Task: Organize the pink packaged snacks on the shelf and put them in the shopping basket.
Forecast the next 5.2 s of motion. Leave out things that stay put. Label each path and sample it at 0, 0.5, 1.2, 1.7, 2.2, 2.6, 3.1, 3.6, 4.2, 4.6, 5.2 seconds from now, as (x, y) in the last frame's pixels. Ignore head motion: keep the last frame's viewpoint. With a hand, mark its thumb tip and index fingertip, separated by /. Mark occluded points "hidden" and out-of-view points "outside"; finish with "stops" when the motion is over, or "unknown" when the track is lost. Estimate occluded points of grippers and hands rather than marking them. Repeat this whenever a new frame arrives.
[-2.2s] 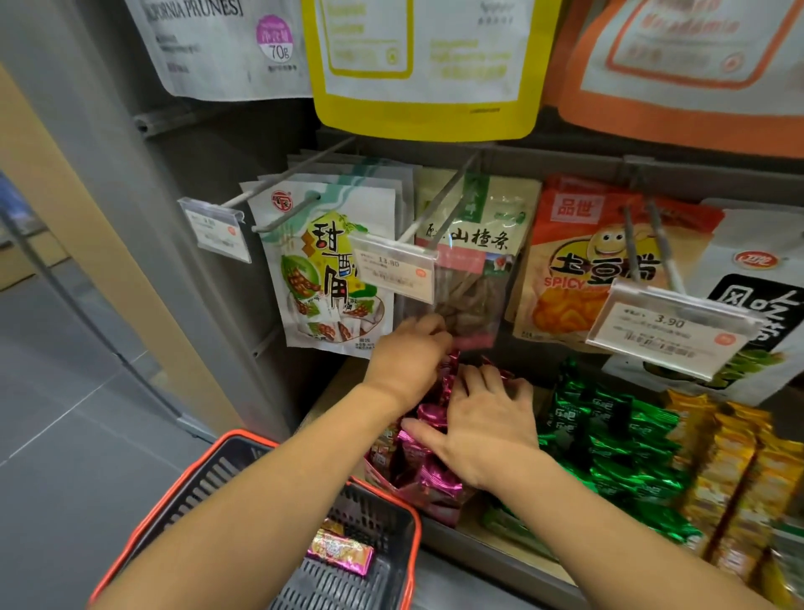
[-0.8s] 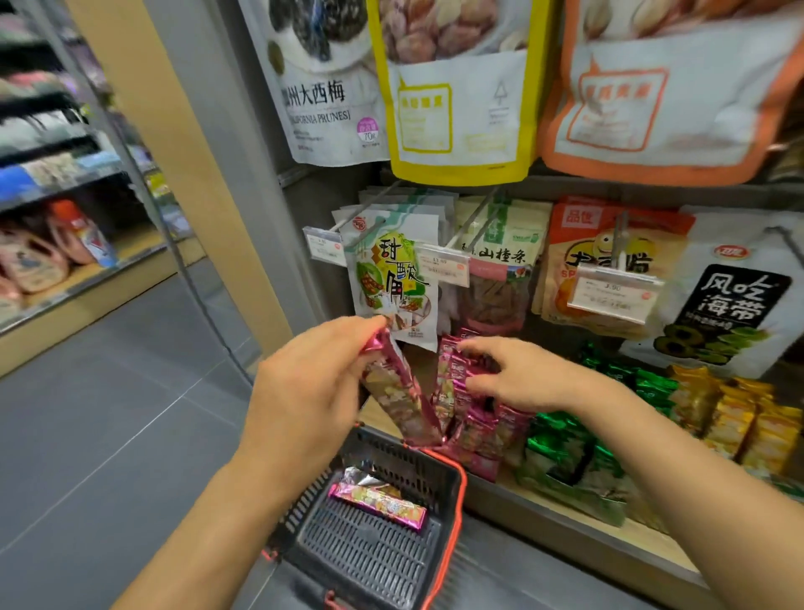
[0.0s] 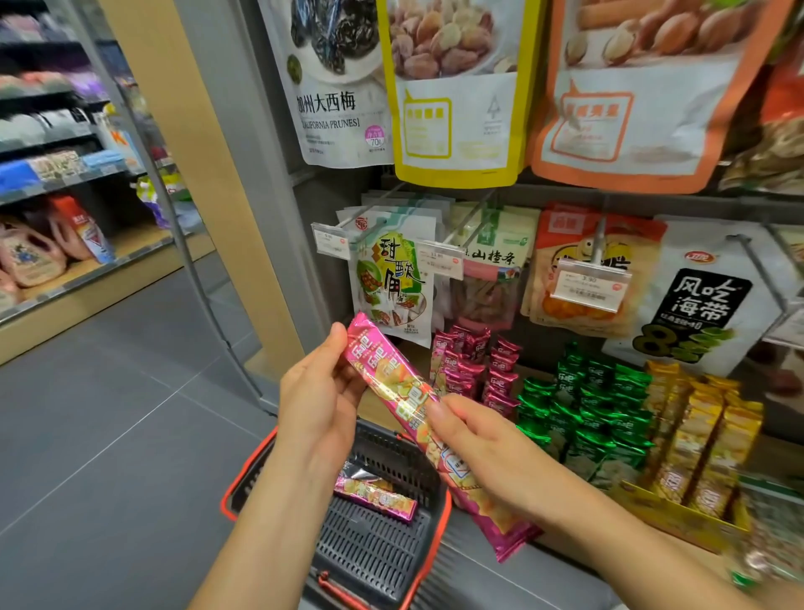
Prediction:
long pink snack packet: (433, 434) (418, 404) (399, 385) (446, 394) (504, 386) (481, 382) (457, 380) (440, 393) (450, 388) (470, 396) (453, 379)
left hand: (346, 325)/(366, 336) (369, 319)/(385, 340) (379, 338)/(378, 336) (473, 414)/(469, 389) (476, 467)/(475, 445) (394, 385)/(405, 384) (352, 361)/(381, 377) (340, 379)/(351, 371) (358, 383)/(376, 386) (439, 381)/(444, 377) (439, 375)/(434, 352)
right hand: (425, 402)/(422, 436) (423, 430)/(435, 420) (441, 413)/(413, 393) (434, 387)/(423, 359) (516, 348)/(512, 348) (511, 358)/(539, 334) (514, 359)/(522, 364) (493, 392)/(495, 361) (490, 381)/(501, 346) (488, 391)/(482, 358) (465, 353)/(462, 323)

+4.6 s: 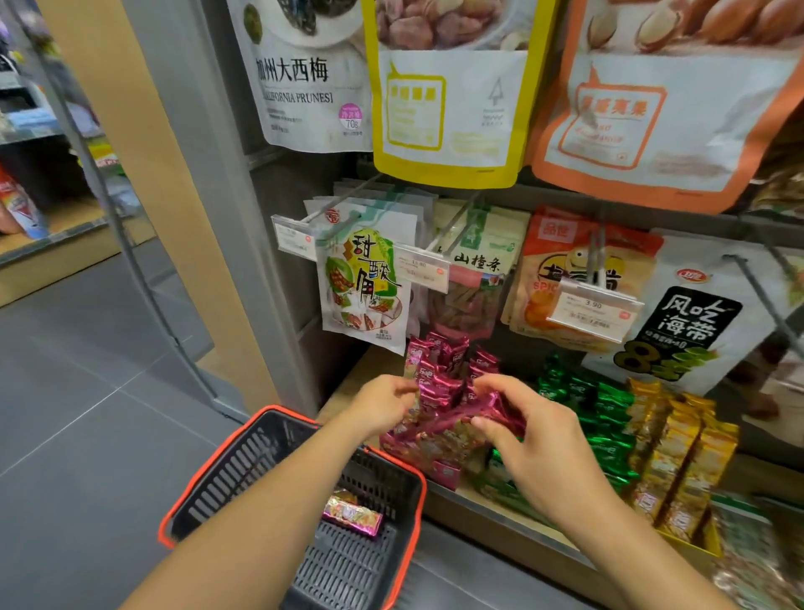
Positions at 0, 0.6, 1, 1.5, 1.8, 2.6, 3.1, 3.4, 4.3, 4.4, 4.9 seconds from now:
long pink snack packet: (450, 428) (430, 402) (410, 401) hidden hidden hidden hidden hidden hidden hidden hidden
long pink snack packet: hidden hidden (390, 380) (339, 410) (338, 463) (426, 498) (431, 512) (425, 482) (378, 417) (371, 414) (402, 423)
left hand: (413, 396)/(418, 390) (412, 388)/(408, 361) (400, 380)/(401, 349) (354, 382)/(358, 340) (350, 413)/(352, 381) (346, 384)/(374, 393) (348, 373)/(366, 379) (326, 369)/(339, 364) (325, 348)/(322, 347) (343, 355)/(341, 353) (428, 417)/(412, 387)
right hand: (470, 423)/(465, 384) (445, 373)/(443, 338) (420, 371)/(418, 345) (399, 401)/(396, 378) (396, 398)/(400, 349) (389, 400)/(364, 425) (387, 417)/(361, 424) (402, 426)/(374, 442) (404, 431)/(382, 441) (404, 426)/(378, 446) (411, 408)/(392, 387)

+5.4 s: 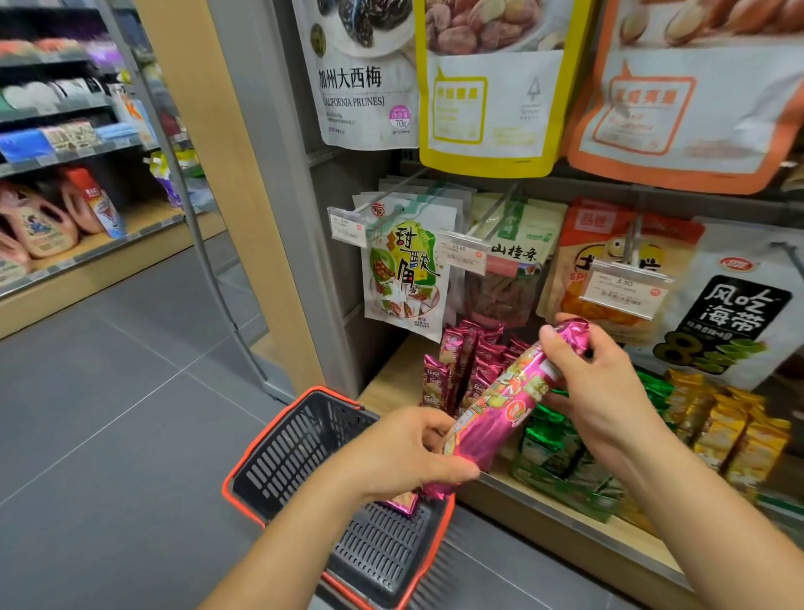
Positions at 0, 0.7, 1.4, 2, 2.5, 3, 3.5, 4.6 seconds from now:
long pink snack packet: (505, 405) (478, 381) (457, 374) (449, 383) (466, 396) (517, 339) (446, 355) hidden
left hand: (482, 475)/(475, 445) (385, 376)/(398, 369) (360, 363)/(361, 351) (368, 374)/(371, 382) (390, 412)/(400, 409) (431, 387)/(443, 353) (442, 389)/(439, 377) (466, 382)/(448, 344)
right hand: (539, 326)/(545, 314) (538, 346)/(530, 363) (517, 394)/(516, 364) (515, 394)/(506, 364) (518, 381)/(494, 358) (546, 361)/(535, 305) (447, 333)/(446, 312) (450, 341)/(454, 328)

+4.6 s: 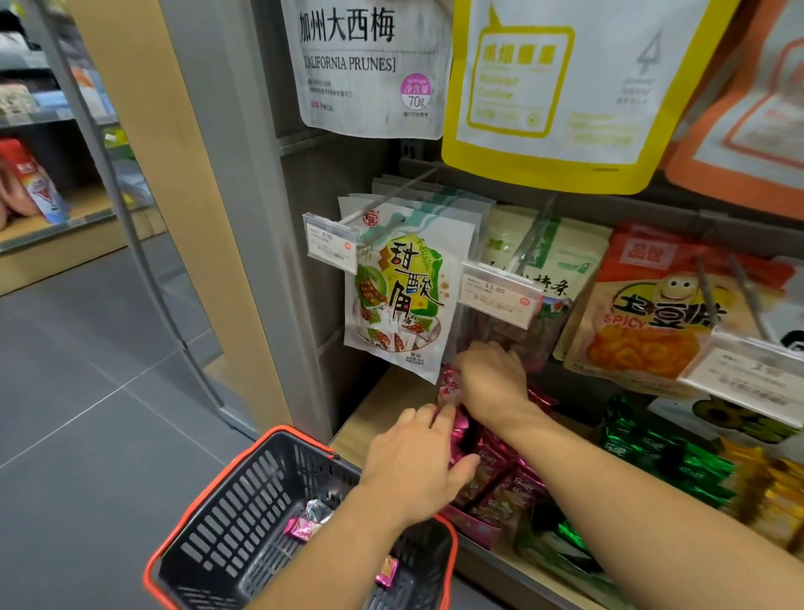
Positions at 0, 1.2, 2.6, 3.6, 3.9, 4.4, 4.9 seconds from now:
long pink snack packet: hidden outside (499, 579) (472, 474) (466, 492) (506, 521) (492, 515)
left hand: (476, 451)/(451, 394) (599, 551)/(603, 520) (374, 401)/(415, 431) (570, 568)/(528, 488) outside/(536, 568) outside/(436, 537) (361, 582)/(388, 548)
right hand: (451, 385)/(456, 368) (570, 533)/(612, 473) outside/(431, 499) (510, 466)/(455, 449) (458, 549)/(454, 504) (539, 479)/(564, 456) (531, 490)/(547, 448)

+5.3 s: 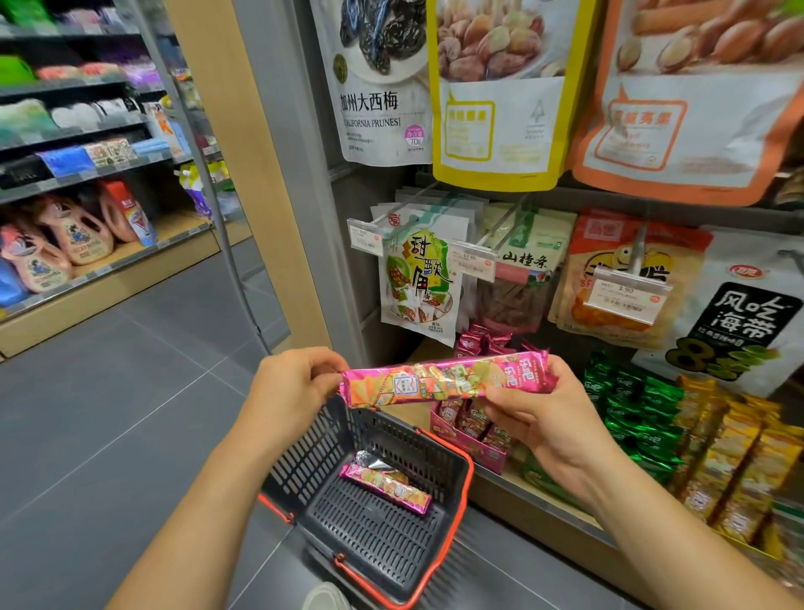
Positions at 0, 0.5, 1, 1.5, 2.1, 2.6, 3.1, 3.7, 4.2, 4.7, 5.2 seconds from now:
long pink snack packet: (446, 380) (473, 387) (471, 401) (434, 392) (445, 382) (452, 385) (455, 388) (455, 388) (455, 388) hidden hidden
long pink snack packet: hidden hidden hidden hidden hidden hidden hidden (482, 314) (495, 437) (485, 457) (481, 421)
left hand: (338, 377)/(349, 381) (413, 413)/(429, 367) (479, 416)/(476, 356) (427, 361)/(440, 346) (444, 364)/(459, 356) (466, 364)/(480, 340) (466, 393)/(479, 353) (458, 381)/(477, 335) (472, 346)/(490, 353) (482, 391)/(487, 382) (418, 333)/(429, 335)
right hand: (484, 394)/(506, 361) (477, 406)/(492, 366) (457, 424)/(446, 377) (496, 382)/(489, 367) (468, 361)/(466, 343) (488, 315)/(473, 316) (472, 335)/(483, 334) (491, 328)/(491, 315) (490, 384)/(519, 351) (457, 403)/(497, 363) (440, 417)/(439, 397)

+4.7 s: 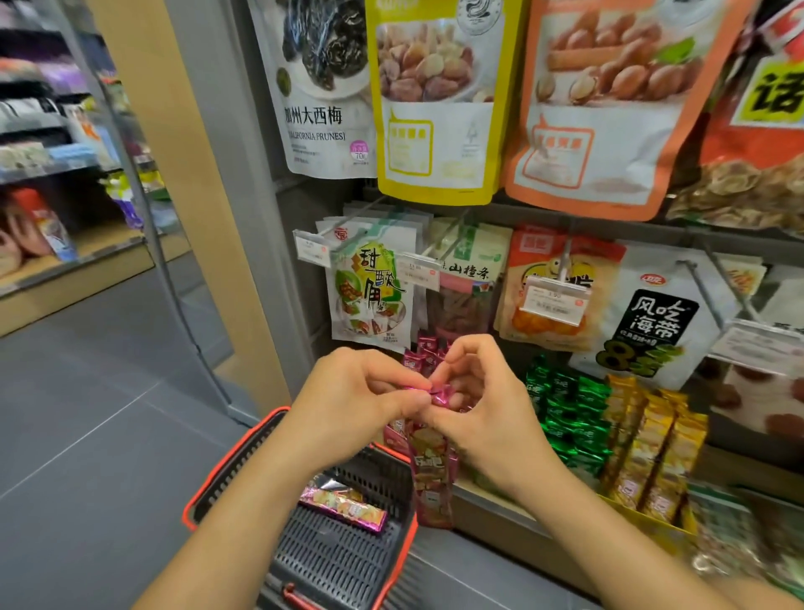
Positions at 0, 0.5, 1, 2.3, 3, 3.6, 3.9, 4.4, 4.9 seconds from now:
long pink snack packet: (432, 459) (428, 425) (437, 425) (414, 410) (408, 406) (390, 412) (385, 412) (382, 399) (336, 381)
left hand: (429, 394)/(433, 386) (365, 341)/(375, 342) (376, 367)/(371, 331) (335, 353)/(329, 358) (337, 368)/(347, 336) (335, 328)/(340, 333) (326, 323)/(330, 345) (379, 343)/(368, 341) (290, 305)/(305, 318)
right hand: (405, 409)/(442, 366) (388, 424)/(388, 404) (398, 416)/(404, 401) (411, 439)/(403, 406) (422, 462)/(423, 394) (402, 476)/(406, 402) (397, 464)/(398, 392) (383, 449)/(383, 396) (392, 458)/(377, 448)

